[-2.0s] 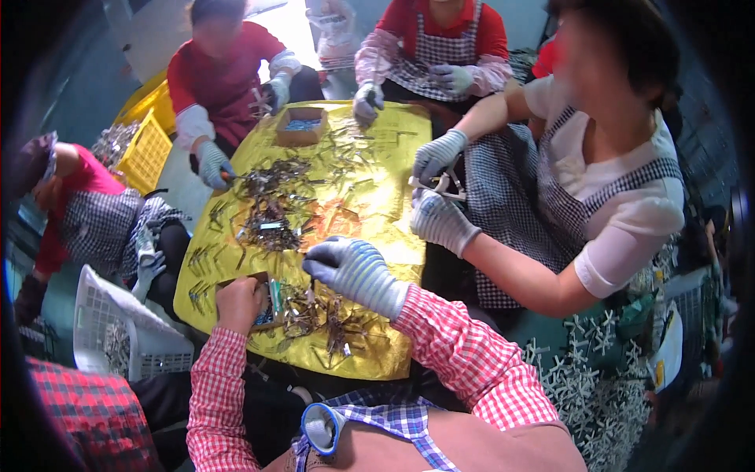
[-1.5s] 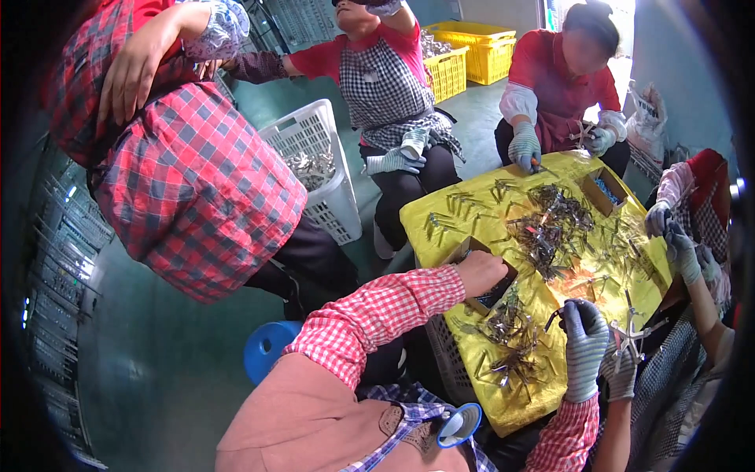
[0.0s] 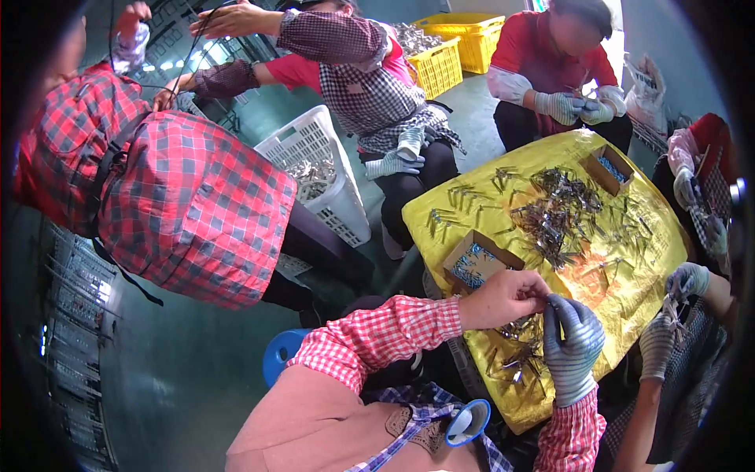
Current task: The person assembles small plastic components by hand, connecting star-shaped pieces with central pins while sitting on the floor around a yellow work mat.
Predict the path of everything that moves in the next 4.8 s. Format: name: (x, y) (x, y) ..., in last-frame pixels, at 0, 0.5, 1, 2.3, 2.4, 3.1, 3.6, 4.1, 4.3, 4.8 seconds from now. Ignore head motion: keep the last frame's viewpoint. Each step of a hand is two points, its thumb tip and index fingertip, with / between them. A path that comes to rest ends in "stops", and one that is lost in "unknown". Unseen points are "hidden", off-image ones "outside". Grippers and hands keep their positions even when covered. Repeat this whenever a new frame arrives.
bent metal strip: (546, 300) (514, 188) hidden hidden hidden hidden hidden hidden hidden hidden
bent metal strip: hidden hidden hidden (551, 321) (553, 314) (542, 302) (543, 286) (535, 292) stops
small blue screw: hidden hidden hidden hidden hidden hidden (520, 276) (530, 290) stops
left hand: (540, 302)/(544, 294) (517, 178)/(518, 173) (515, 149)/(515, 147) (477, 268)/(479, 266) (476, 268)/(478, 265) (480, 265)/(486, 259) (515, 282)/(516, 273) (527, 299)/(528, 286) stops
right hand: (551, 308)/(554, 298) (539, 304)/(547, 293) (541, 304)/(549, 295) (561, 317)/(563, 311) (566, 312)/(568, 304) (564, 298)/(559, 293) (552, 305)/(553, 290) (541, 307)/(545, 291) stops

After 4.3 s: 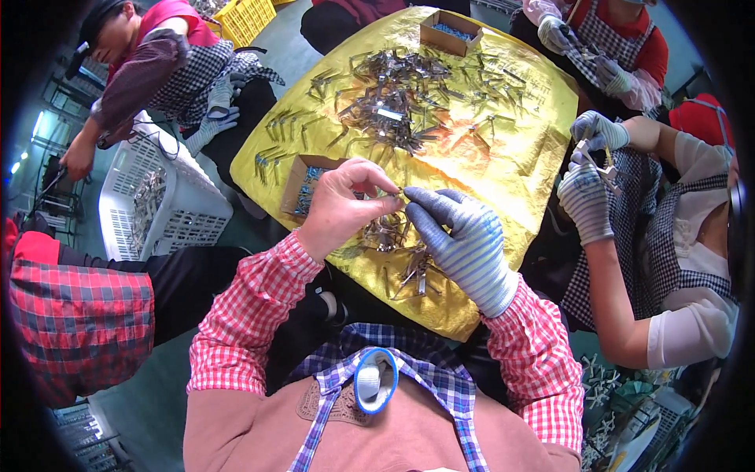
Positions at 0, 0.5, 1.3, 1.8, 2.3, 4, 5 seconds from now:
bent metal strip: (401, 196) (405, 194) (401, 195) (407, 208) (282, 91) hidden hidden
bent metal strip: hidden hidden hidden hidden hidden (419, 185) (398, 171)
left hand: (399, 206)/(393, 193) (400, 204)/(393, 192) (403, 201)/(393, 191) (401, 208)/(401, 195) (283, 83)/(282, 80) (315, 191)/(320, 180) (333, 187)/(335, 182)
right hand: (413, 214)/(412, 193) (416, 211)/(416, 193) (412, 218)/(413, 196) (416, 214)/(414, 196) (442, 184)/(450, 169) (440, 188)/(434, 169) (411, 194)/(414, 180)

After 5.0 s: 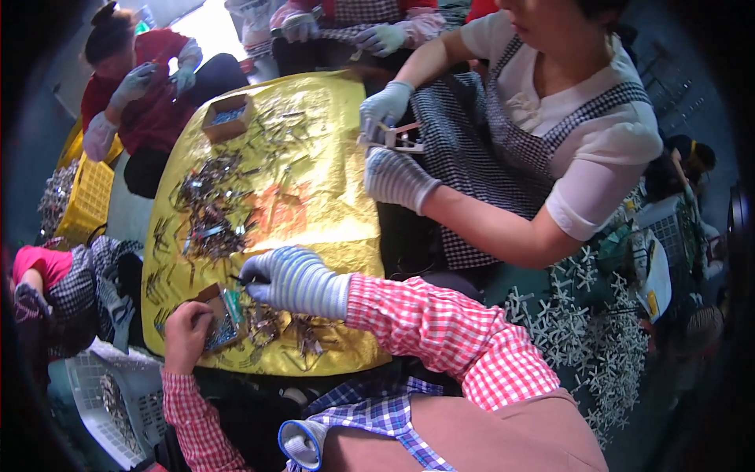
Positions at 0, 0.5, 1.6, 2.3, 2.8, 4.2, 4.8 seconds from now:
bent metal strip: (231, 280) (206, 296) (205, 286) (209, 290) (197, 281) hidden hidden
left hand: (210, 318)/(208, 314) (214, 313)/(213, 307) (207, 299)/(206, 291) (212, 299)/(211, 292) (195, 294)/(193, 283) (253, 179)/(249, 177) (233, 197)/(229, 192)
right hand: (250, 291)/(249, 276) (224, 301)/(220, 293) (222, 300)/(219, 290) (224, 297)/(218, 289) (220, 298)/(213, 287) (236, 342)/(226, 319) (244, 300)/(241, 286)

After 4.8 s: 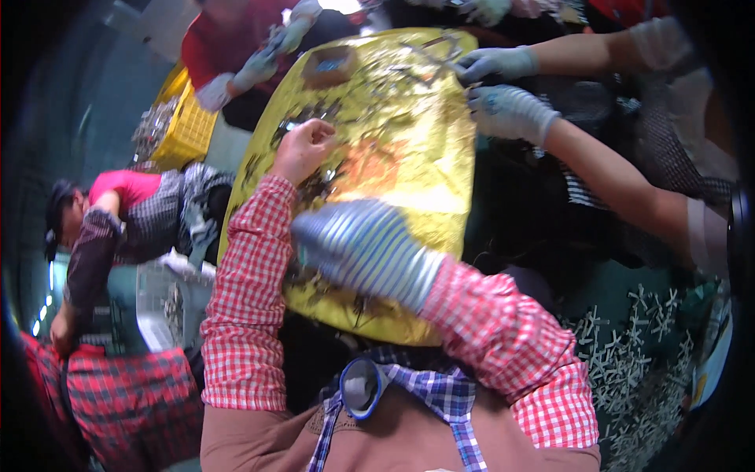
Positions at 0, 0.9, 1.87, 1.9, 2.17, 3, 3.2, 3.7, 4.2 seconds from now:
bent metal strip: hidden hidden (349, 220) (345, 222) (328, 243) (334, 246) (325, 242) (333, 253) hidden
small blue screw: hidden hidden (286, 233) (286, 234) (325, 247) (337, 244) hidden hidden hidden
left hand: (333, 140)/(330, 134) (290, 257)/(291, 251) (281, 242)/(280, 236) (282, 241)/(280, 234) (322, 253)/(317, 247) (337, 250)/(333, 243) (330, 246)/(327, 235) (340, 257)/(345, 245) (273, 146)/(276, 138)
right hand: (311, 243)/(311, 230) (388, 225)/(394, 214) (359, 203)/(380, 205) (354, 205)/(373, 207) (334, 237)/(346, 230) (337, 252)/(341, 244) (328, 259)/(337, 247) (341, 256)/(345, 247) (336, 211)/(338, 194)

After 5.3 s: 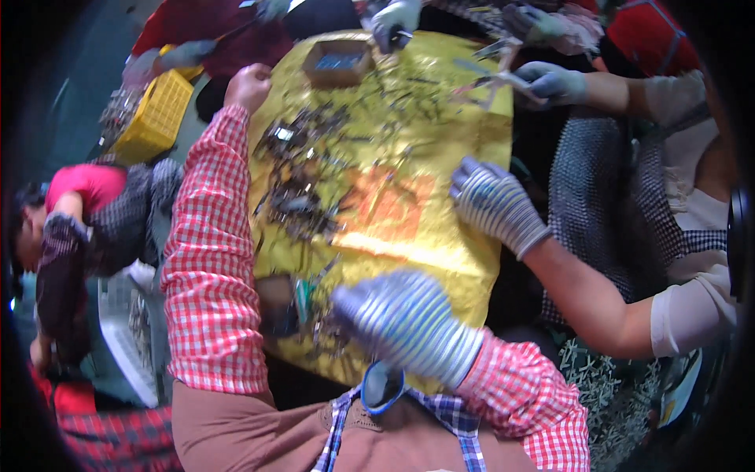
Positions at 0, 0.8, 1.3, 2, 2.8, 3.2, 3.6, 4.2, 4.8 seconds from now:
dark flat metal strip: hidden hidden hidden hidden (374, 256) (454, 267) (455, 256) (483, 278) (246, 260)
left hand: (270, 79)/(269, 71) (279, 294)/(279, 284) (270, 291)/(270, 280) (286, 303)/(276, 297) (346, 263)/(343, 255) (419, 260)/(428, 242) (421, 254)/(428, 237) (447, 277)/(451, 262) (236, 276)/(237, 257)
right hand: (350, 315)/(350, 301) (354, 287)/(370, 276) (356, 287)/(372, 277) (330, 317)/(347, 306) (351, 293)/(354, 290) (356, 242)/(358, 242) (372, 248)/(373, 246) (348, 256)/(349, 250) (378, 287)/(391, 280)

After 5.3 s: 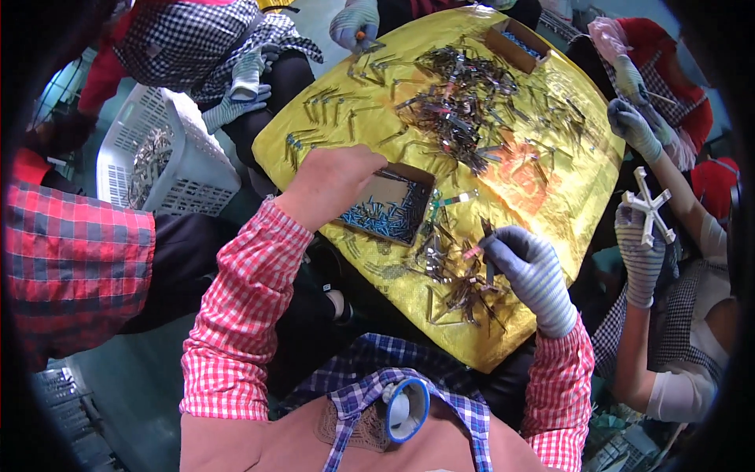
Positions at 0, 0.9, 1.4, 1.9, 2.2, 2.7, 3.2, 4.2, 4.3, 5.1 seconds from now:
dark flat metal strip: (411, 157) (397, 179) (397, 179) (397, 179) (397, 179) hidden hidden hidden hidden hidden
bunch of metal strips: (484, 245) (474, 235) (481, 231) (480, 266) (480, 266) (482, 264) (478, 261) (473, 248) (471, 249) (532, 242)
left hand: (372, 175)/(379, 165) (443, 255)/(456, 238) (440, 250)/(459, 240) (452, 289)/(470, 281) (370, 192)/(370, 184) (391, 195)/(384, 191) (411, 196)/(405, 192) (410, 187)/(414, 180) (415, 185)/(419, 177) (496, 239)/(496, 224)
right hand: (491, 242)/(484, 245) (478, 248)/(475, 254) (495, 230)/(481, 237) (477, 250)/(476, 243) (482, 243)/(476, 242) (476, 249)/(471, 246) (471, 248)/(467, 244) (461, 242)/(460, 236) (459, 242)/(458, 234) (535, 235)/(525, 219)

